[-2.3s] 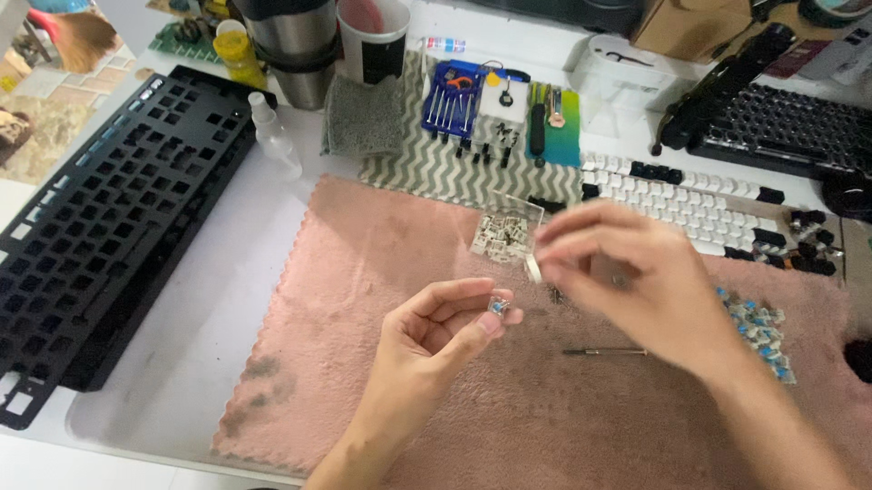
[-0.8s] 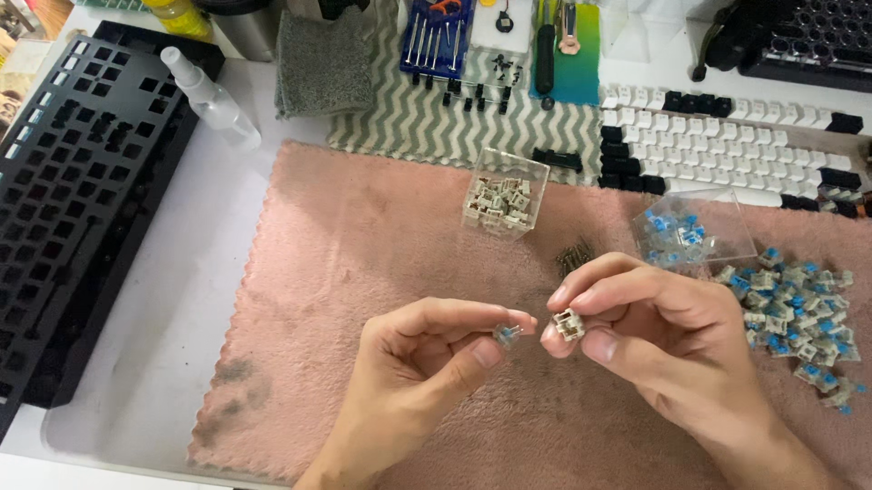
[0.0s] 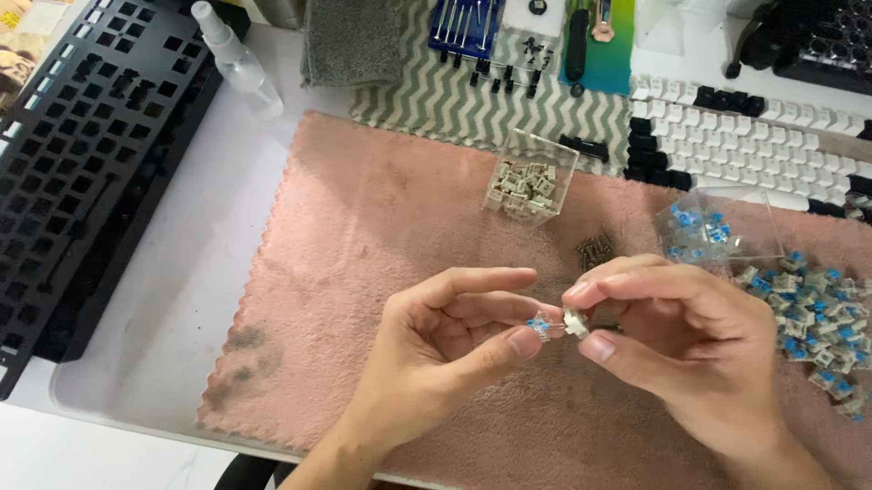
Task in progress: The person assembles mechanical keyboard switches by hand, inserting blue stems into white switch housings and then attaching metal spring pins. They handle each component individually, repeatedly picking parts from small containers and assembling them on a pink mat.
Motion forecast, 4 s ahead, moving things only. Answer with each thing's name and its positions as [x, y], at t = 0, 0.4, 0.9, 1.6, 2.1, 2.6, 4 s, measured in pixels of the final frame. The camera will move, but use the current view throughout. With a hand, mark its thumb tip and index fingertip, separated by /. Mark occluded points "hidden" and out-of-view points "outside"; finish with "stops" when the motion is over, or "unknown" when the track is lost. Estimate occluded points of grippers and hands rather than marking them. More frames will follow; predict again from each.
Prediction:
white switch bottom housing: [576, 324] [561, 333] [560, 327] [549, 335] [561, 317] [564, 305] [561, 318]
left hand: [534, 346]/[538, 281] [537, 350]/[539, 285] [531, 329]/[538, 316] [523, 325]/[532, 303] [526, 325]/[531, 310] [528, 319]/[533, 311] [534, 343]/[528, 309]
right hand: [588, 346]/[604, 291] [566, 352]/[583, 308] [578, 332]/[553, 317] [563, 349]/[548, 321] [568, 335]/[572, 303] [576, 324]/[584, 284] [562, 339]/[587, 307]

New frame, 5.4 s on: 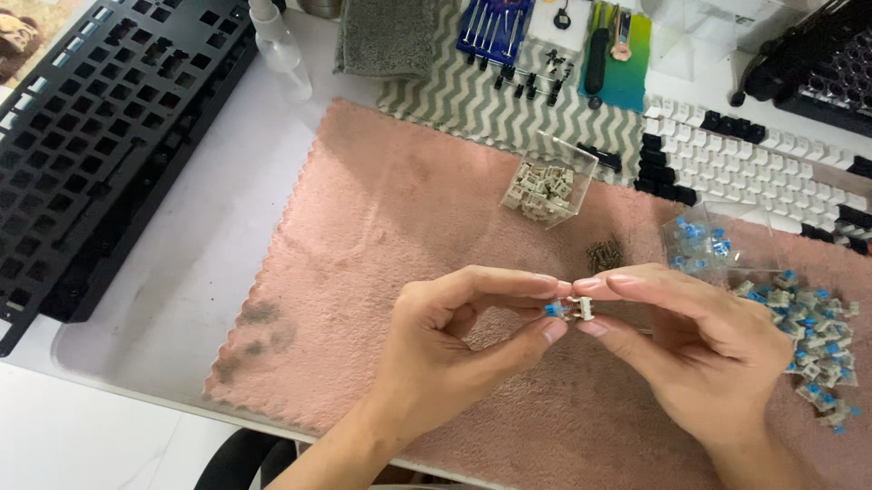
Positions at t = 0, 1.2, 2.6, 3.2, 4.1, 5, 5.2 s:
white switch bottom housing: [583, 309] [581, 307] [581, 308] [574, 308] [568, 310] [566, 314] [566, 317]
left hand: [558, 334]/[555, 287] [560, 329]/[556, 292] [558, 329]/[556, 293] [558, 328]/[563, 300] [554, 328]/[554, 287] [551, 322]/[554, 303] [552, 326]/[554, 307]
right hand: [583, 332]/[614, 286] [581, 327]/[603, 295] [578, 330]/[598, 305] [575, 328]/[582, 303] [583, 318]/[572, 296] [583, 321]/[569, 298] [583, 324]/[569, 302]

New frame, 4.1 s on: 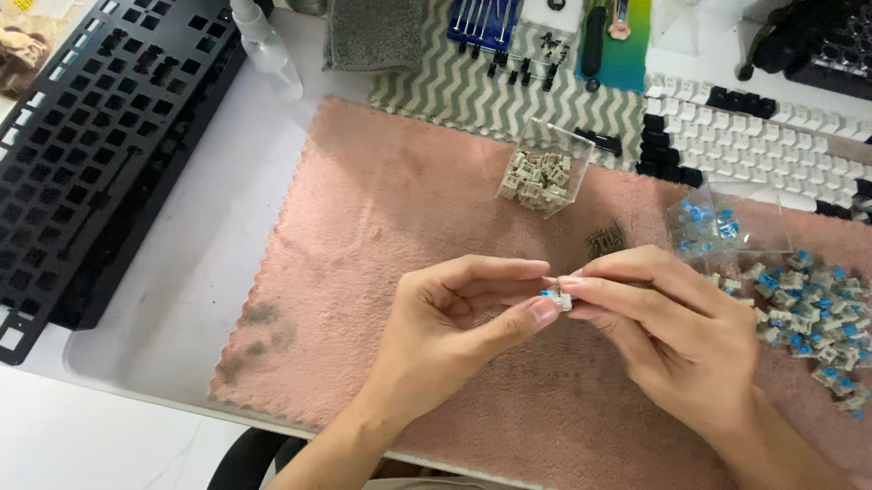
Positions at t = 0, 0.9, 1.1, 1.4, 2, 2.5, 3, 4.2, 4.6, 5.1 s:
clear switch top with blue stem and spring: [550, 295] [552, 300] [552, 305] [547, 301] [546, 300] [543, 304] [543, 338] [549, 351] [546, 352] [547, 323]
white switch bottom housing: [563, 299] [560, 304] [560, 307] [555, 305] [553, 302] [550, 306] [558, 340] [560, 355] [556, 358] [555, 330]
left hand: [548, 319]/[548, 277] [546, 313]/[549, 293] [547, 316]/[549, 297] [540, 312]/[537, 291] [539, 312]/[535, 273] [535, 317]/[531, 269] [538, 356]/[535, 313] [541, 370]/[530, 326] [538, 365]/[534, 323] [543, 340]/[531, 305]
right hand: [579, 308]/[567, 285] [577, 310]/[562, 287] [577, 314]/[562, 292] [576, 312]/[554, 293] [575, 312]/[558, 287] [571, 317]/[551, 288] [578, 339]/[556, 321] [574, 350]/[554, 335] [580, 350]/[554, 335] [578, 332]/[561, 314]

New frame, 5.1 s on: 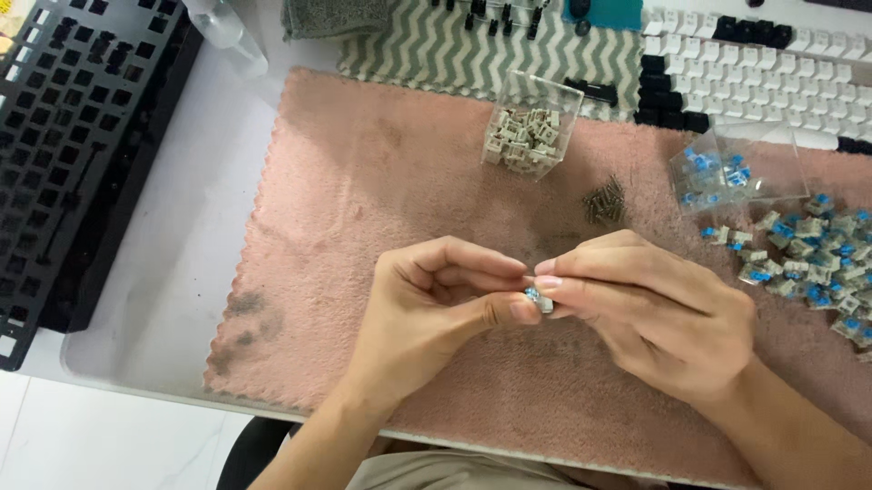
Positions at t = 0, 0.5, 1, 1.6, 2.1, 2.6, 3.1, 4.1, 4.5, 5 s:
clear switch top with blue stem and spring: [534, 297] [534, 300] [537, 282] [543, 299] [542, 302] [616, 285] outside outside hidden hidden
white switch bottom housing: [544, 304] [542, 305] [552, 282] [557, 297] [555, 303] [624, 279] outside outside hidden hidden
left hand: [531, 314]/[518, 278] [534, 311]/[530, 235] [539, 304]/[520, 234] [551, 302]/[552, 287] [548, 305]/[558, 280] [571, 321]/[536, 240] [512, 267]/[516, 256] [554, 276]/[561, 278] [551, 284]/[565, 284] [510, 190]/[530, 172]
right hand: [566, 304]/[548, 286] [564, 304]/[540, 285] [554, 308]/[560, 240] [565, 312]/[588, 265] [573, 314]/[593, 244] [628, 296]/[619, 270] outside outside [811, 165]/[776, 163] [755, 158]/[710, 166]

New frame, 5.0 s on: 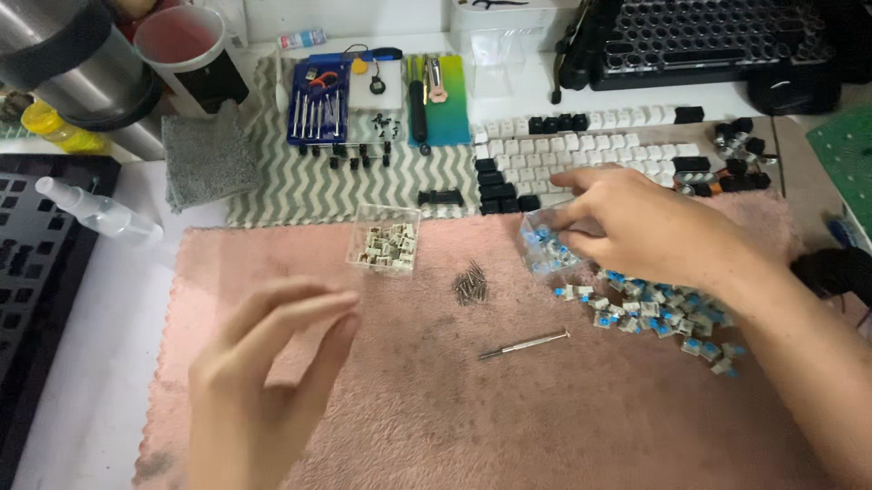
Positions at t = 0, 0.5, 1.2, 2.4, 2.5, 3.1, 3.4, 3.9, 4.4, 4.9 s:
blue switch stem: hidden hidden hidden hidden hidden hidden hidden hidden [535, 331] [454, 370]
left hand: [345, 321]/[356, 304] [473, 284]/[475, 262] [423, 259]/[435, 249] [404, 283]/[374, 244] [405, 282]/[373, 246] [379, 250]/[383, 250] [376, 255]/[386, 253] [365, 238]/[386, 228] [385, 244]/[387, 257] [382, 263]/[337, 262]
right hand: [568, 232]/[546, 239] [572, 246]/[561, 254] [575, 237]/[550, 230] [567, 240]/[561, 232] [568, 239]/[566, 235] [583, 234]/[580, 231] [572, 251]/[567, 244] [570, 250]/[576, 240] [526, 351]/[520, 331] [449, 385]/[447, 368]

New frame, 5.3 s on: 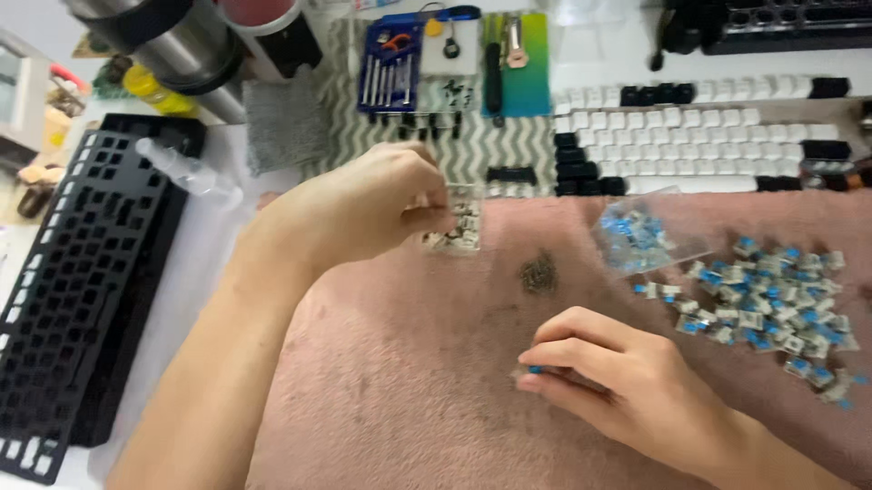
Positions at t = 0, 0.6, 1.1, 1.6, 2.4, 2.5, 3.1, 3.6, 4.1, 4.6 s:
blue switch stem: [534, 369] [519, 364] [535, 357] [553, 348] [539, 366] [537, 368] [531, 367] [525, 373] [524, 381] [505, 361]
clear switch top housing: [519, 373] [506, 363] [502, 356] [498, 349] [510, 361] [512, 365] [512, 363] [514, 370] [521, 381] [505, 361]
white switch bottom housing: [444, 222] hidden hidden [459, 365] [459, 365] [459, 365] [459, 365] hidden hidden hidden
left hand: [450, 227]/[435, 235] [471, 360]/[454, 359] [509, 375]/[496, 366] [510, 373]/[506, 334] [523, 385]/[504, 354] [523, 389]/[505, 361] [526, 392]/[509, 356] [526, 400]/[509, 362] [537, 408]/[525, 367] [512, 384]/[511, 353]
right hand: [527, 387]/[527, 369] [516, 377]/[513, 359] [530, 361]/[524, 355] [571, 363]/[546, 337] [550, 386]/[545, 368] [548, 388]/[542, 367] [550, 372]/[542, 358] [546, 377]/[542, 368] [556, 399]/[540, 379] [564, 389]/[513, 351]

